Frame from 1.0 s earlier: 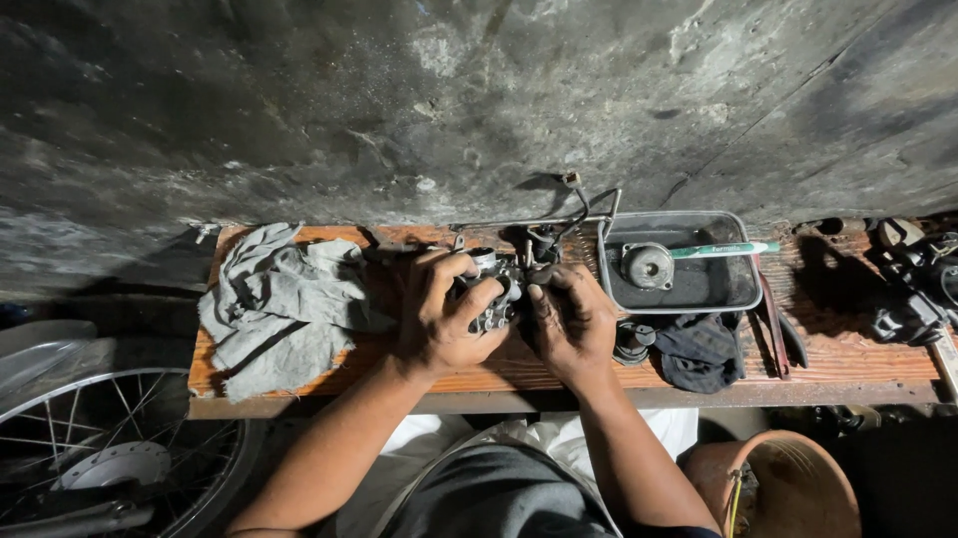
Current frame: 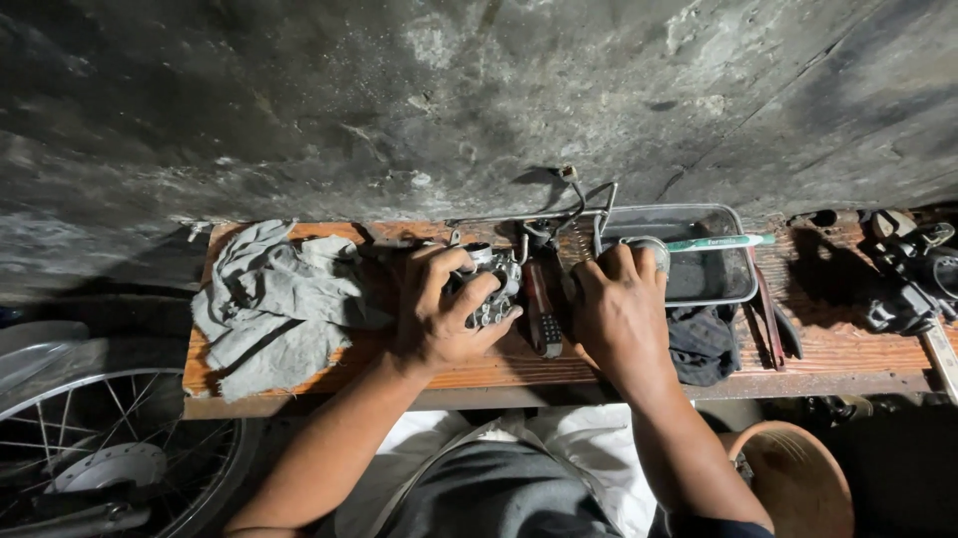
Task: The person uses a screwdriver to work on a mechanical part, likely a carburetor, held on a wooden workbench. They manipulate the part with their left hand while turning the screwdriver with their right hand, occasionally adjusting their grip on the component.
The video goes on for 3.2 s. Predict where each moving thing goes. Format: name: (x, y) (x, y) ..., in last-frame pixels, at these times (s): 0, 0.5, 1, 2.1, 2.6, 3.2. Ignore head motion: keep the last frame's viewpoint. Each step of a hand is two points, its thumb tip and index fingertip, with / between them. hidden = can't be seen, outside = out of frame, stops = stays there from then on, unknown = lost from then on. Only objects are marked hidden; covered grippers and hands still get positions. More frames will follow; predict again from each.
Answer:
small metal carburetor cover: hidden hidden (499, 281) (507, 291) (536, 277) (565, 273)
right hand: (570, 289)/(588, 277) (523, 322)/(533, 311) (505, 310)/(515, 254) (500, 303)/(519, 285) (542, 297)/(556, 266) (580, 286)/(554, 247)

